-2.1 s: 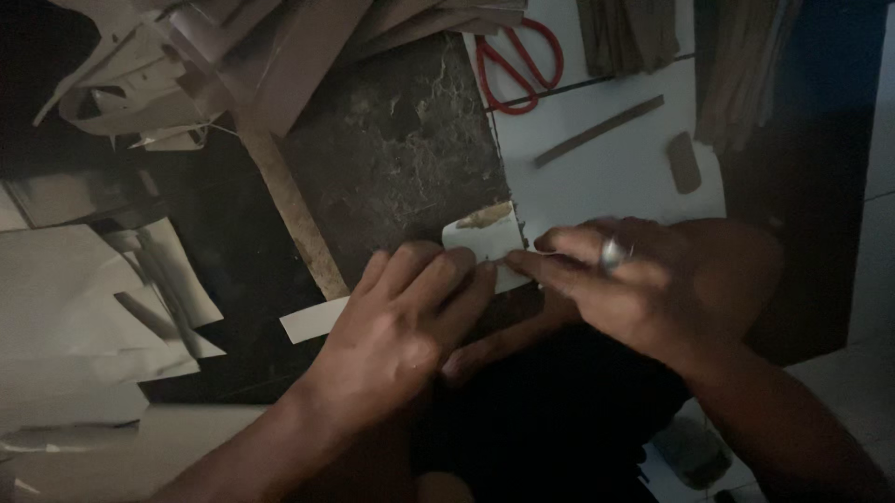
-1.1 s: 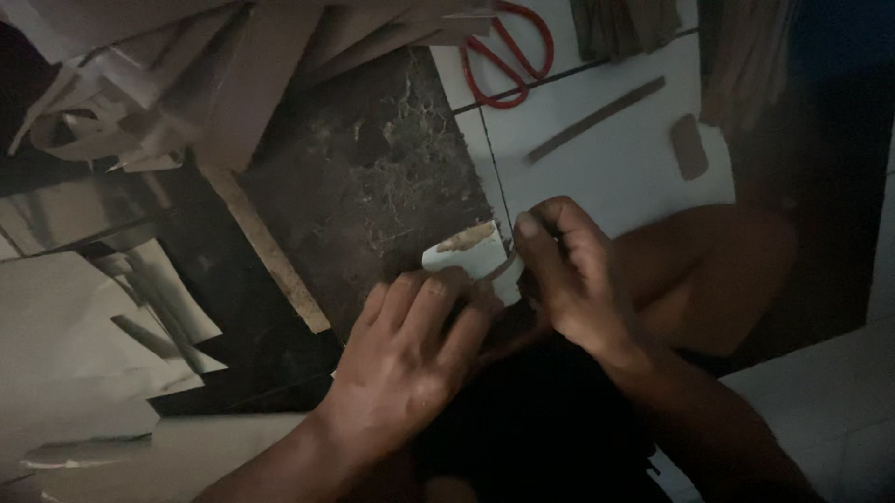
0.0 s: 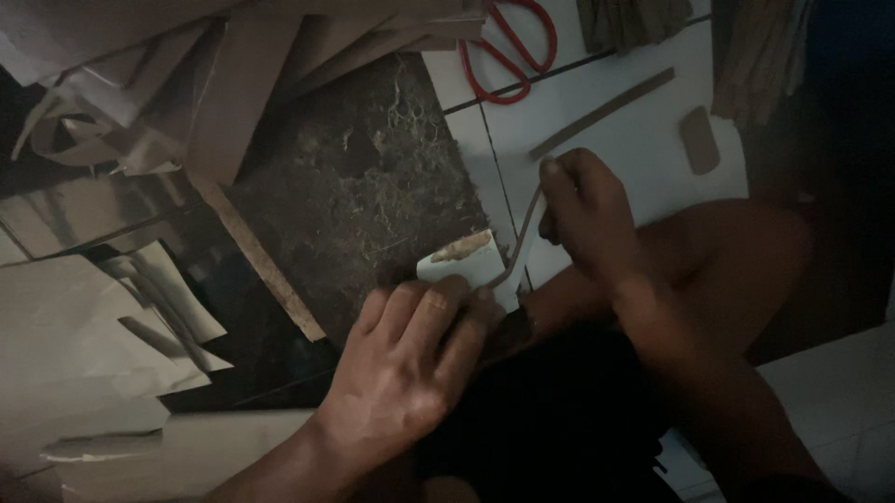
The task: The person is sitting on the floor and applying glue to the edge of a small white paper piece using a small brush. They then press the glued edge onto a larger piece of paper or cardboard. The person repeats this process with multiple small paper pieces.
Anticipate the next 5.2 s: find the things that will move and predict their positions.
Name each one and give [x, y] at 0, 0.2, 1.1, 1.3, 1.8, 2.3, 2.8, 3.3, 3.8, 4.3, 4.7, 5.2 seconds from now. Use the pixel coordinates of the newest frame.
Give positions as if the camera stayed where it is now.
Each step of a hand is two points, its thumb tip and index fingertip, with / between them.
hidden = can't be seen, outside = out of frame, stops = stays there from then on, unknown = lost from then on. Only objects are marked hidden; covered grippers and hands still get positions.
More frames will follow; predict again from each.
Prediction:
brown and white paper strip: [513, 261] [517, 249] [490, 283] [462, 321] [376, 388] [369, 388] [461, 350] [478, 312] [492, 303] [502, 300] [505, 293] [509, 285]
left hand: [464, 332]/[475, 307] [468, 329]/[477, 309] [454, 288]/[438, 218] [437, 335]/[458, 262] [438, 347]/[469, 289] [446, 357]/[473, 314] [501, 375]/[483, 311] [473, 357]/[471, 316] [463, 341]/[479, 310] [466, 342]/[482, 312] stops
right hand: [546, 165]/[543, 183] [552, 156]/[548, 171] [520, 403]/[534, 382] [475, 445]/[491, 405] [522, 294]/[494, 272] [519, 294]/[507, 296] [538, 268]/[523, 258] [516, 255]/[510, 267] [520, 245]/[514, 261] [526, 227]/[520, 239] [523, 206]/[520, 225] [526, 190]/[524, 210]

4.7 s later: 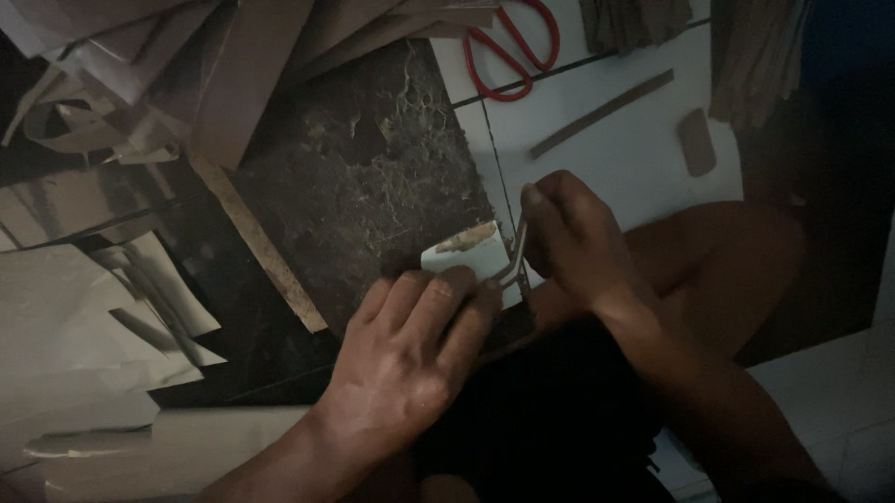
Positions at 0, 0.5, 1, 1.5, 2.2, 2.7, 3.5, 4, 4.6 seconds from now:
brown and white paper strip: [513, 265] [518, 257] [515, 247] [516, 235] [621, 160] [633, 159] stops
brown and white paper strip: hidden hidden hidden hidden hidden hidden [404, 156] [430, 266] [422, 284]
brown and white paper strip: hidden hidden hidden hidden hidden hidden [308, 39] [395, 231] [299, 157]
left hand: [468, 321]/[486, 290] [470, 325]/[488, 295] [470, 324]/[486, 300] [475, 334]/[485, 314] [440, 331]/[476, 281] [282, 117]/[254, 19] [226, 195]/[196, 129] [366, 292]/[364, 224] [362, 258]/[383, 216]
right hand: [528, 190]/[524, 210] [531, 175]/[528, 197] [529, 167]/[528, 187] [534, 160]/[529, 174] [687, 97]/[677, 104] [732, 100]/[743, 96] [664, 126]/[668, 116] [620, 181]/[620, 156] [551, 283]/[529, 270]

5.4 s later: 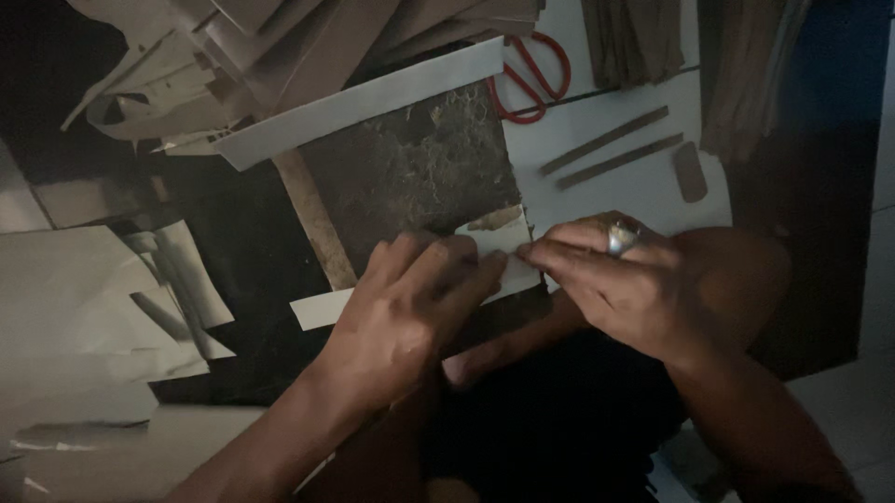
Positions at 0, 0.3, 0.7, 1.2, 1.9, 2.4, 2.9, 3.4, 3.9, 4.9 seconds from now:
brown and white paper strip: [413, 289] [415, 293] [506, 275] [507, 266] [518, 269] [529, 250] [621, 199] [495, 273] [419, 305] [414, 307]
left hand: [460, 305]/[501, 257] [466, 313]/[501, 267] [516, 325]/[502, 272] [478, 308]/[497, 280] [478, 316]/[499, 289] [487, 312]/[504, 287] [498, 332]/[523, 267] [459, 303]/[471, 240] [473, 325]/[489, 267] [466, 321]/[487, 288]
right hand: [547, 262]/[531, 248] [562, 266]/[531, 255] [528, 235]/[520, 243] [537, 229]/[529, 245] [551, 196]/[542, 206] [564, 181]/[557, 196] [706, 171]/[695, 176] [469, 433]/[486, 392] [527, 285]/[517, 260] [543, 288]/[530, 273]

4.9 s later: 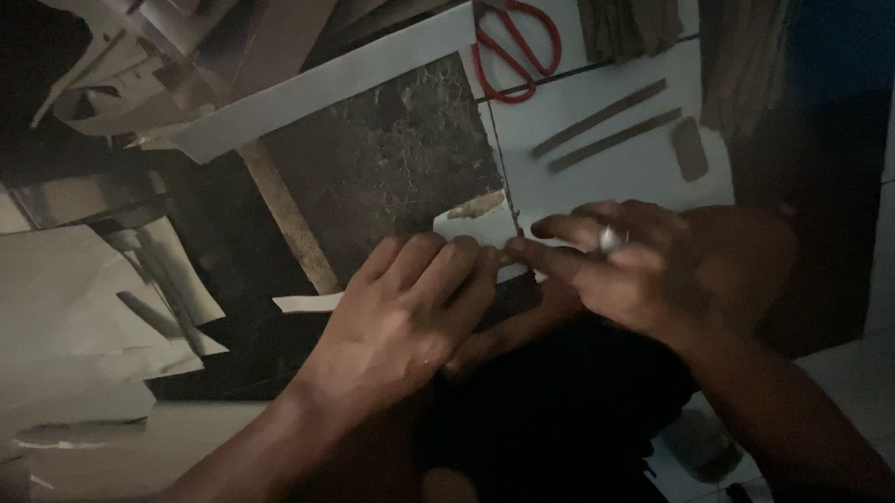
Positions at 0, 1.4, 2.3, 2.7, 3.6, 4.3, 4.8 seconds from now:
brown and white paper strip: [406, 288] [502, 236] [506, 239] [512, 238] [513, 235] [509, 227] [511, 218]
right hand: [541, 259]/[526, 243] [524, 204]/[515, 220] [522, 194]/[516, 208] [516, 182]/[512, 198] [507, 172]/[504, 191] [497, 165]/[497, 182] [502, 157]/[504, 178]

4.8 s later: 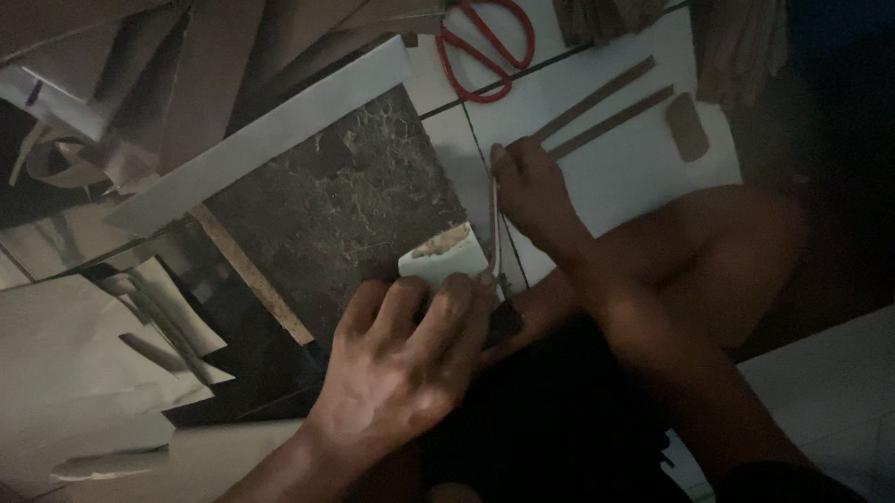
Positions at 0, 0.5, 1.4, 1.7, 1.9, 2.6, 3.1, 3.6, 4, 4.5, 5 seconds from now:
brown and white paper strip: [496, 231] [586, 189] [609, 108] stops
brown and white paper strip: [263, 137] [263, 137] [322, 110] [444, 283] [423, 300] [396, 316] [404, 327] [422, 334] [499, 282] [499, 277] [511, 265]
left hand: [469, 323]/[481, 283] [435, 310]/[438, 261] [339, 244]/[340, 157] [416, 373]/[449, 290] [419, 392]/[455, 307] [461, 316]/[467, 270] [464, 327]/[492, 281] [483, 324]/[497, 287] [517, 346]/[493, 293] [508, 346]/[490, 300] [501, 346]/[492, 304]
right hand: [497, 148]/[502, 169] [666, 95]/[653, 117] [656, 135]/[658, 117] [646, 189]/[644, 162] [577, 246]/[566, 203] [556, 284]/[525, 267] [551, 262]/[524, 261] [554, 241]/[536, 235] [520, 238]/[514, 249] [530, 217]/[521, 235] [535, 185]/[526, 199]

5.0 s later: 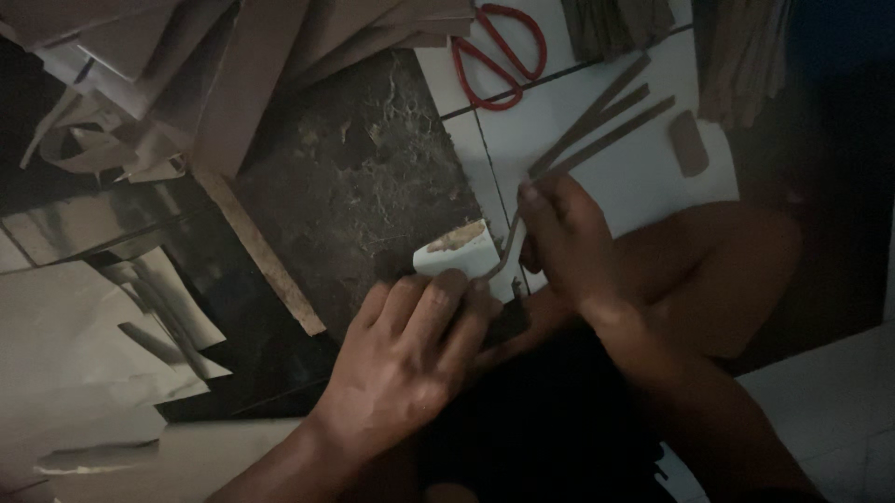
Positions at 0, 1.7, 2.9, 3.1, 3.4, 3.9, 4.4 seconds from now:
brown and white paper strip: [501, 261] [551, 275] [401, 329] [403, 325] [494, 284] stops
left hand: [487, 339]/[481, 298] [497, 336]/[499, 283] [450, 345]/[482, 294] [453, 341]/[480, 293] [474, 349]/[493, 297] [473, 352]/[474, 302] [472, 348]/[476, 303]
right hand: [526, 188]/[518, 202] [690, 300]/[691, 271] [531, 277]/[515, 273] [526, 283]/[517, 273] [547, 256]/[532, 236] [518, 237]/[512, 254] [517, 227]/[508, 243]

